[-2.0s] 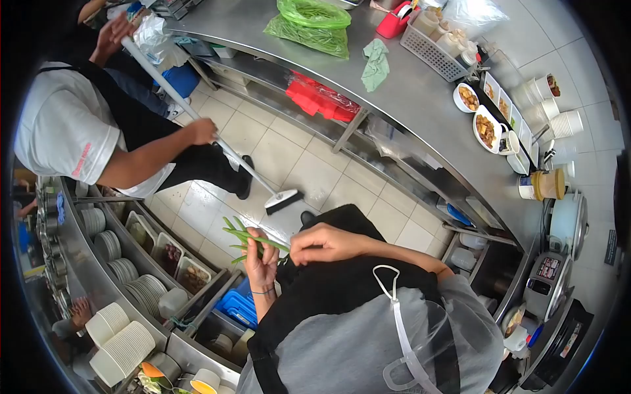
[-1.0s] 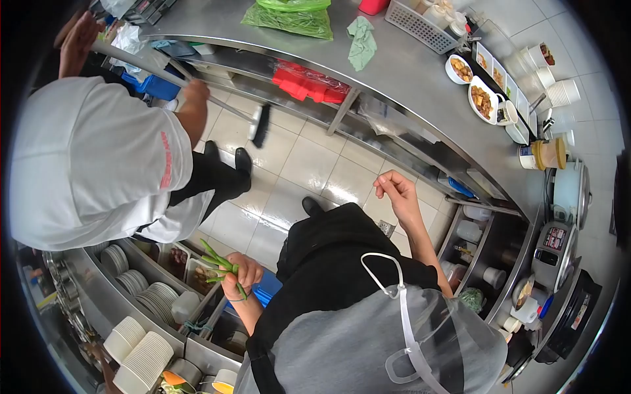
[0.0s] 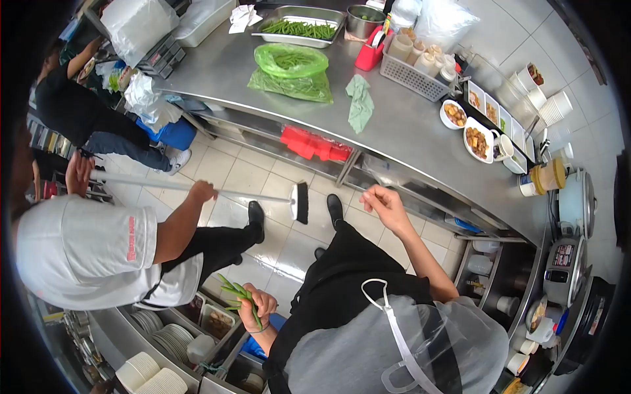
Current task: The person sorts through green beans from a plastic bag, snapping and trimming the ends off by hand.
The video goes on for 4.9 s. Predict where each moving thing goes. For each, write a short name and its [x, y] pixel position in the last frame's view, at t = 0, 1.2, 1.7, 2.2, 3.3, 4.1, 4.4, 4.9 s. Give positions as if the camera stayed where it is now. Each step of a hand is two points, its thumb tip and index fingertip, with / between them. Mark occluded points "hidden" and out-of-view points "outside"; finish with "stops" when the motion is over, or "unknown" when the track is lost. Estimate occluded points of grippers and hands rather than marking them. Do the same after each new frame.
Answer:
steel tray of green beans: [299, 27] [299, 27] [300, 37] [301, 40] [316, 45] stops
left hand: [239, 299]/[255, 301] [319, 16]/[316, 19] [256, 32]/[253, 27] [252, 47]/[253, 40] [260, 57]/[262, 63] [255, 77]/[263, 70] [250, 60]/[260, 59] [286, 81]/[290, 65]
right hand: [365, 192]/[362, 199] [348, 66]/[345, 57] [339, 30]/[337, 31] [335, 43]/[335, 44] [318, 68]/[328, 66] [335, 71]/[326, 66] [325, 62]/[321, 65] [311, 71]/[311, 65]

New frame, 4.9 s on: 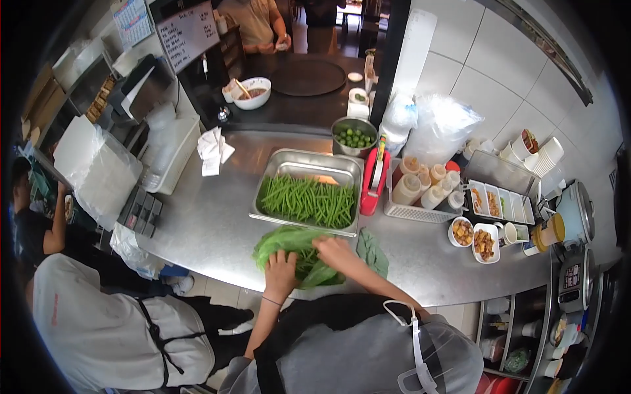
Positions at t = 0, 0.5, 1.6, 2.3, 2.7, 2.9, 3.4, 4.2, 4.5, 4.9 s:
small bunch of green beans: hidden hidden [282, 242] [276, 255] [294, 256] [289, 248] [275, 250] [286, 255] [284, 253] [283, 260]
left hand: [298, 274]/[297, 255] [297, 263]/[298, 248] [275, 240]/[275, 237] [286, 253]/[286, 248] [304, 255]/[299, 255] [294, 247]/[292, 251] [275, 243]/[277, 243] [292, 247]/[294, 256] [291, 248]/[294, 247] [289, 260]/[285, 255]
right hand: [320, 252]/[318, 243] [317, 248]/[316, 247] [306, 244]/[308, 243] [303, 274]/[305, 270] [306, 246]/[308, 246] [307, 244]/[305, 242] [303, 256]/[300, 254] [308, 262]/[310, 257] [310, 260]/[312, 254] [309, 257]/[306, 251]

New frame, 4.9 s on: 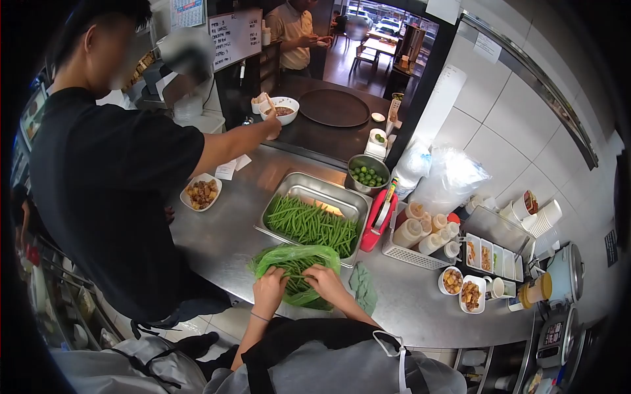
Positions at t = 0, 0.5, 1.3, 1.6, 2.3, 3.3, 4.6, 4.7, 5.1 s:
small bunch of green beans: [281, 276] [285, 275] [270, 267] [283, 264] [288, 269] [298, 275] [284, 275] stops
left hand: [287, 277]/[284, 271] [291, 275]/[286, 269] [281, 261]/[280, 261] [275, 260]/[281, 260] [295, 266]/[299, 267] [306, 277]/[300, 275] [279, 259]/[285, 261] [279, 259]/[284, 260] [284, 263]/[292, 262]
right hand: [306, 278]/[304, 272] [310, 275]/[309, 270] [303, 279]/[301, 278] [325, 255]/[321, 255] [305, 283]/[304, 271] [312, 270]/[313, 267] [307, 275]/[311, 274] [308, 272]/[310, 273] [307, 284]/[299, 278]

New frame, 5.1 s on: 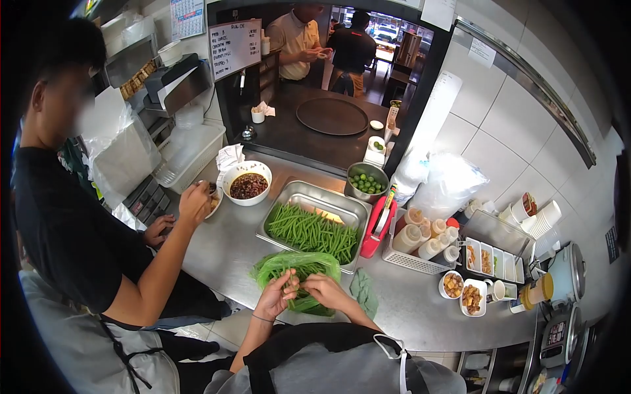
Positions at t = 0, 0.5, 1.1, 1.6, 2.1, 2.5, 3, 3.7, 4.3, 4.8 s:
small bunch of green beans: [289, 285] [288, 286] [297, 285] [303, 285] [303, 284] [303, 286] [292, 281] [277, 275] [301, 289] [285, 287]
left hand: [285, 270]/[293, 269] [290, 271]/[292, 266] [307, 291]/[307, 282] [310, 286]/[306, 279] [310, 284]/[307, 277] [300, 288]/[300, 283] [297, 277]/[296, 270] [279, 266]/[285, 266] [305, 287]/[308, 281] [282, 268]/[286, 267]
right hand: [309, 290]/[300, 284] [300, 291]/[298, 281] [312, 279]/[313, 276] [323, 279]/[322, 275] [316, 273]/[315, 273] [317, 276]/[319, 275] [305, 285]/[300, 277] [306, 282]/[304, 283] [308, 283]/[307, 278] [308, 297]/[309, 288]

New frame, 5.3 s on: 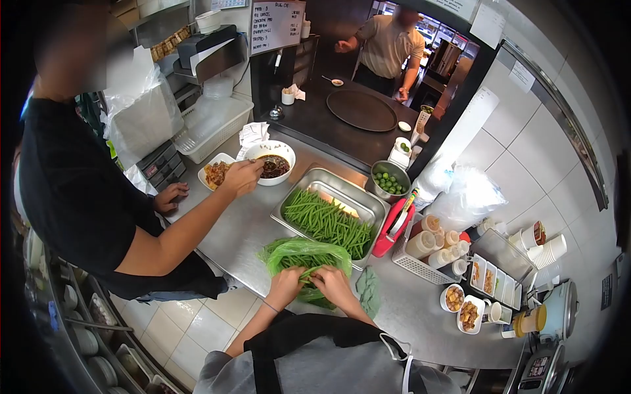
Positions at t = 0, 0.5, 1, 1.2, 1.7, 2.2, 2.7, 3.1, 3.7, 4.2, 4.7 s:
small bunch of green beans: [305, 275] [310, 279] [315, 274] [314, 270] [298, 266] [289, 263] [298, 269] [319, 197] hidden hidden hidden
left hand: [305, 276]/[305, 268] [310, 278]/[309, 270] [316, 277]/[311, 271] [316, 272]/[313, 265] [304, 263]/[301, 258] [300, 256]/[303, 254] [301, 249]/[305, 256] [326, 201]/[323, 191] [311, 275]/[315, 265] [312, 276]/[316, 270] [313, 260]/[311, 255]
right hand: [314, 276]/[317, 271] [339, 281]/[340, 278] [337, 269]/[340, 267] [329, 262]/[331, 261] [315, 272]/[314, 261] [323, 274]/[321, 273] [314, 281]/[310, 266] [315, 289]/[314, 273] [317, 279]/[320, 276] [331, 274]/[331, 272] [320, 265]/[313, 257]

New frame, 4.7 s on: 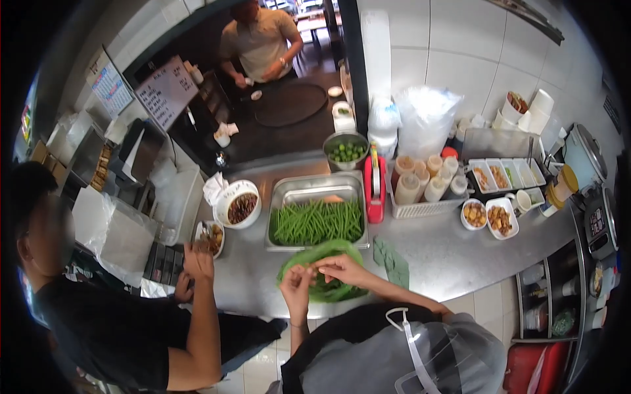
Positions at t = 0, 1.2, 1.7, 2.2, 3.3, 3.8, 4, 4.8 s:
few green beans: [309, 271] [301, 282] [313, 285] [298, 271] [303, 279] [305, 278] stops
left hand: [311, 268]/[307, 265] [300, 275]/[295, 269] [322, 276]/[322, 274] [296, 257]/[304, 258] [309, 274]/[308, 266] [309, 272]/[308, 261] [309, 271]/[309, 265] [309, 271]/[309, 270]
right hand: [320, 269]/[311, 265] [332, 282]/[327, 281] [334, 264]/[334, 262] [328, 278]/[337, 275] [321, 263]/[319, 258] [321, 264]/[320, 260] [322, 266]/[319, 265] [320, 273]/[317, 268]

